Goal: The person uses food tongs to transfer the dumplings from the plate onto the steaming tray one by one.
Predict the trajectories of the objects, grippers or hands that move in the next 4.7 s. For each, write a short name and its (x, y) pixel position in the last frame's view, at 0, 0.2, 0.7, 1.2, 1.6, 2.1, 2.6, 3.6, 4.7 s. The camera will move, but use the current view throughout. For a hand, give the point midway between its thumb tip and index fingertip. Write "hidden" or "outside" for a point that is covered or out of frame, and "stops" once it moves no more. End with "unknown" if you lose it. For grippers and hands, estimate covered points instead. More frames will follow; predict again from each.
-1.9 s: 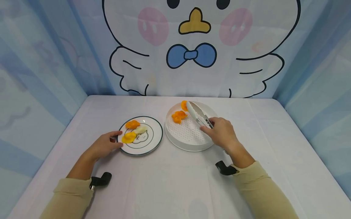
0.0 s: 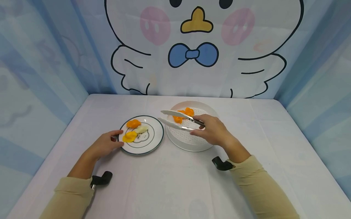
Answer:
white-tipped metal food tongs: (192, 124) (185, 125) (172, 128) (164, 129) (164, 129) (163, 129) (163, 129) (191, 123) (200, 129)
cream white dumpling: (141, 129) (141, 129) (141, 129) (141, 129) (141, 129) (142, 129) (142, 128) (163, 118) (175, 125)
right hand: (193, 125) (187, 127) (176, 128) (169, 130) (168, 130) (168, 130) (168, 130) (193, 125) (204, 130)

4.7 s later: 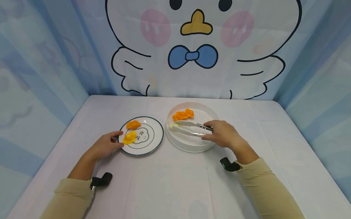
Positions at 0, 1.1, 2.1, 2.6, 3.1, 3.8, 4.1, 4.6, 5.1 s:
white-tipped metal food tongs: (200, 130) (180, 133) (163, 136) (158, 136) (158, 136) (161, 134) (167, 131) (189, 123) (204, 123)
yellow dumpling: (129, 138) (129, 138) (129, 138) (129, 138) (131, 139) (135, 134) (139, 129) (159, 117) (177, 115)
right hand: (204, 131) (184, 134) (167, 136) (162, 136) (162, 136) (166, 133) (171, 132) (192, 124) (208, 124)

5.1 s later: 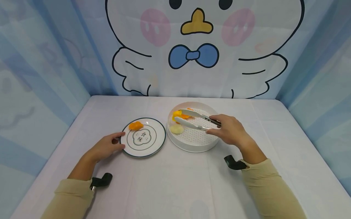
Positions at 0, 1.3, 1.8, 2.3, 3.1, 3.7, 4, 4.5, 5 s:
white-tipped metal food tongs: (205, 123) (211, 126) (186, 126) (168, 126) (161, 129) (161, 128) (164, 127) (182, 122) (201, 121)
yellow dumpling: (177, 116) (188, 126) stops
orange dumpling: (135, 126) (135, 126) (135, 126) (135, 126) (135, 126) (137, 127) (138, 123) (154, 115) (175, 111)
right hand: (209, 124) (215, 127) (188, 127) (172, 128) (165, 129) (164, 128) (167, 127) (184, 123) (205, 121)

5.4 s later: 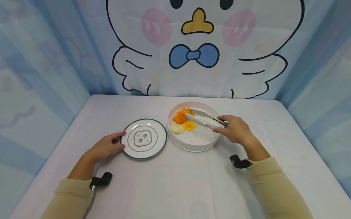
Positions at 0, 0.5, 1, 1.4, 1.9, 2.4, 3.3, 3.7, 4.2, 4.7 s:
white-tipped metal food tongs: (214, 123) (221, 124) (221, 125) (222, 125) (222, 125) (222, 123) (229, 121) (236, 124) (245, 128) (246, 131)
orange dumpling: (188, 112) (194, 114) (196, 117) (195, 117) stops
right hand: (216, 123) (222, 124) (222, 126) (223, 126) (224, 126) (225, 124) (232, 124) (239, 126) (246, 129) (245, 130)

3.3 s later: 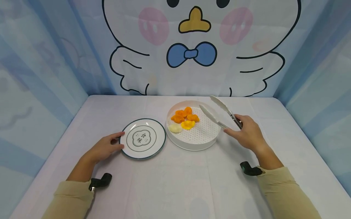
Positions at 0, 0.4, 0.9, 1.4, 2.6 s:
white-tipped metal food tongs: (228, 120) (235, 123) (244, 126) (245, 129) (241, 140)
right hand: (231, 122) (237, 124) (244, 127) (244, 129) (239, 134)

